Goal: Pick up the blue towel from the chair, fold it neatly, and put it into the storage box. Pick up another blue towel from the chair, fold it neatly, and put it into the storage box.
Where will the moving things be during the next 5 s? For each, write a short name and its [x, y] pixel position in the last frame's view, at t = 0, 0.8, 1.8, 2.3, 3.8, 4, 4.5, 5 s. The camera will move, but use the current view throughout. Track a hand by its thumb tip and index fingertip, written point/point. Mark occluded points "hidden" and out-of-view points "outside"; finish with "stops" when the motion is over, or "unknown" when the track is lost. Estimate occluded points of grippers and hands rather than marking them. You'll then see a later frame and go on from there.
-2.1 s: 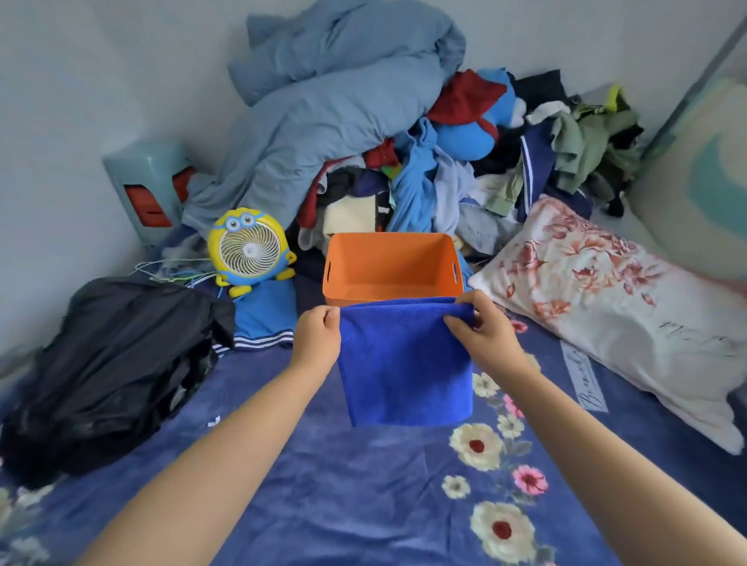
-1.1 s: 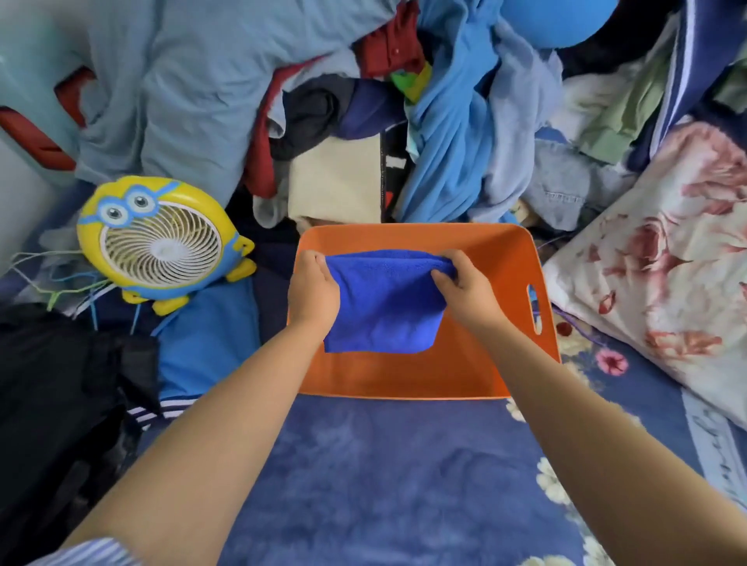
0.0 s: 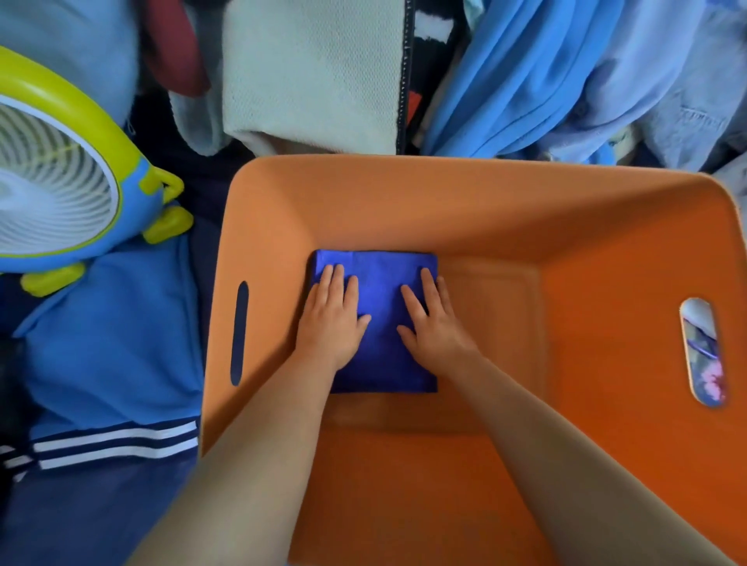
blue towel: [377, 321] [388, 338] [388, 338] [388, 338] hidden hidden hidden hidden
left hand: [366, 312]/[351, 269] [339, 311]/[345, 286] unknown
right hand: [398, 322]/[404, 278] [421, 320]/[412, 281] unknown

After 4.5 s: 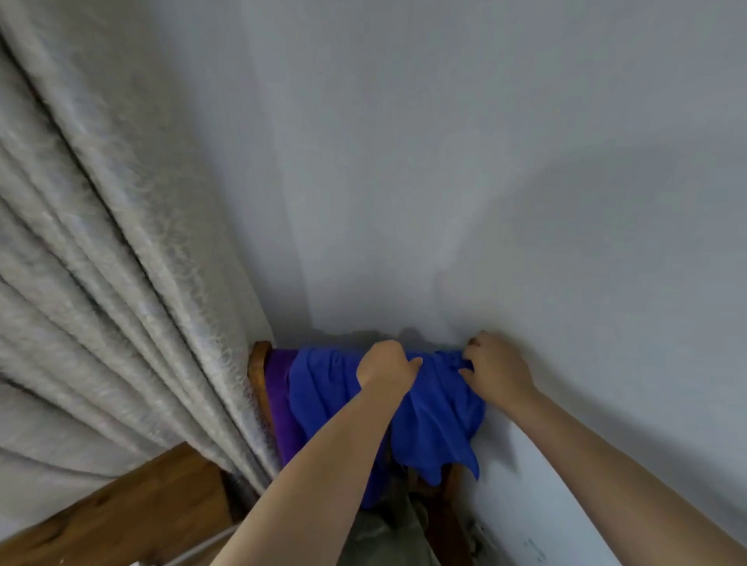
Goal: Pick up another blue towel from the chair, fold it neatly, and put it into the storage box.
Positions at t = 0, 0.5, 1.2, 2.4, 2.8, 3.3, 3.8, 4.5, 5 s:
blue towel: [437, 411] [432, 400] [291, 532] hidden outside outside outside outside outside
left hand: [416, 356]/[400, 372] [399, 337]/[405, 354] [123, 428]/[114, 481] unknown
right hand: [462, 362]/[467, 362] [467, 337]/[467, 354] [341, 346]/[353, 355] unknown

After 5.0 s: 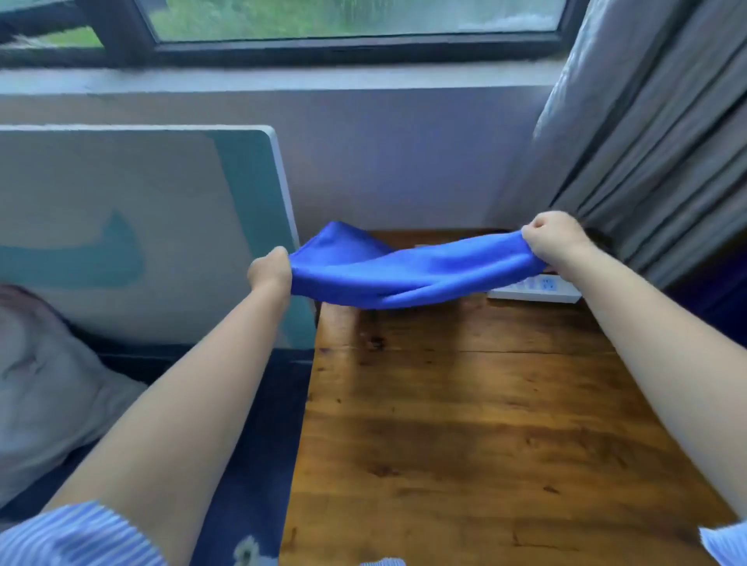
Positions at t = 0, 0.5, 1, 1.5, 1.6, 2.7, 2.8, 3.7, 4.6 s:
blue towel: [406, 273] [411, 389] [416, 439] [415, 434] [414, 432] [416, 457] [418, 455] [430, 437] [428, 433]
left hand: [281, 259]/[288, 263] [317, 460]/[320, 463] [332, 432]/[322, 438] [326, 349]/[325, 340] [325, 343]/[323, 340] [337, 389]/[341, 389] [344, 381]/[347, 380] [399, 363]/[399, 358] [349, 329]/[346, 332]
right hand: [527, 228]/[518, 240] [519, 447]/[522, 457] [505, 424]/[507, 429] [469, 332]/[467, 322] [470, 326]/[467, 327] [448, 359]/[444, 364] [447, 363]/[442, 369] [511, 355]/[505, 363] [504, 341]/[505, 344]

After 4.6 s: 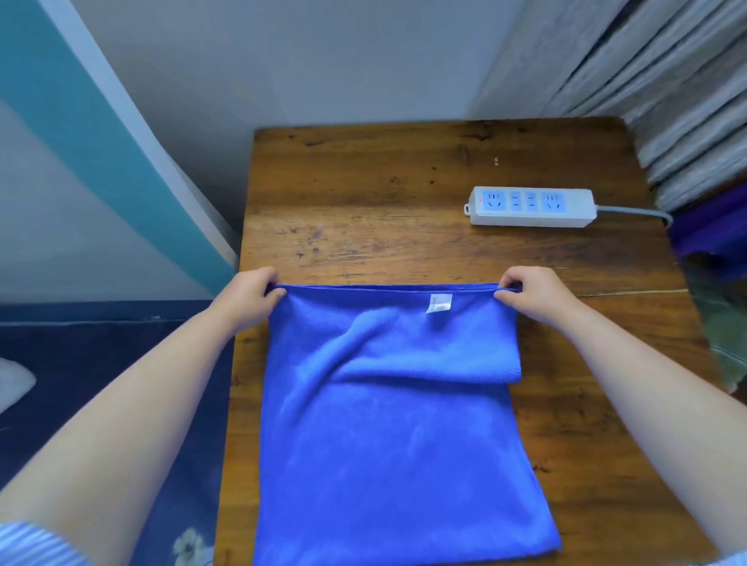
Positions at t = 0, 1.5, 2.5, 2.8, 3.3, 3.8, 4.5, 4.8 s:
blue towel: [394, 422] outside [376, 132] [362, 168] [379, 403] [378, 366] [374, 334] [376, 332]

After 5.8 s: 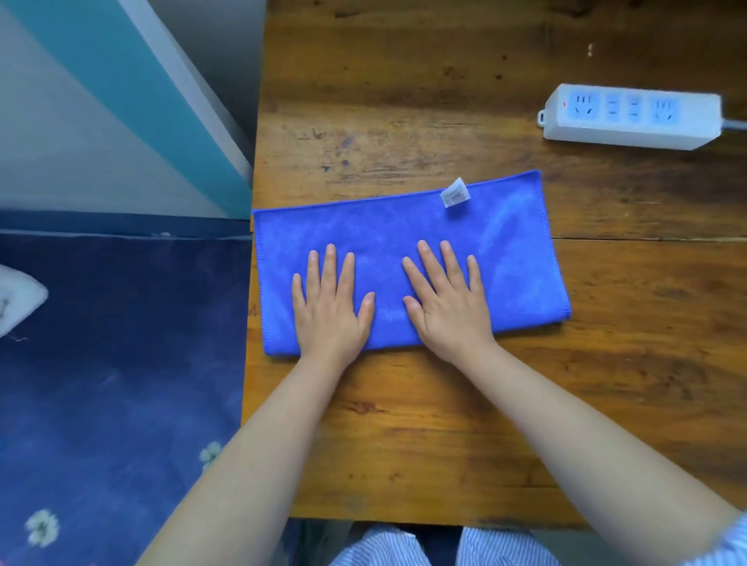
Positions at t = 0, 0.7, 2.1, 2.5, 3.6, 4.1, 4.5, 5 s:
blue towel: [403, 266] [403, 266] [451, 240] [411, 270] [376, 255] [372, 280] stops
left hand: [373, 297]/[349, 266] [322, 294]/[297, 271] [483, 219]/[473, 170] [405, 244]/[417, 228] [305, 210]/[313, 196] [297, 249]/[289, 217] [359, 313]/[339, 283] [360, 319]/[336, 281]
right hand: [412, 300]/[416, 272] [539, 261]/[555, 231] [560, 194]/[563, 190] [471, 237]/[491, 231] [387, 333]/[387, 326] [406, 371]/[378, 331] [362, 252]/[364, 218] [429, 302]/[426, 258]

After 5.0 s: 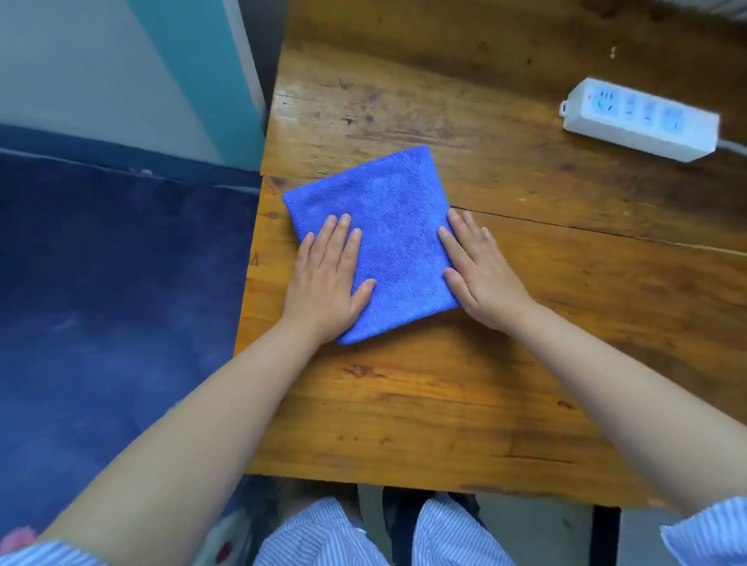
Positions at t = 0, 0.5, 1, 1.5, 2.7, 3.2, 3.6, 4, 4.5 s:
blue towel: [379, 242] [378, 236] [379, 236] [306, 343] hidden hidden outside outside outside
left hand: [367, 280]/[343, 240] [401, 335]/[390, 291] [366, 349]/[371, 297] [247, 444]/[238, 401] unknown
right hand: [441, 270]/[438, 229] [464, 297]/[440, 287] [465, 274]/[440, 267] [394, 337]/[362, 321] unknown

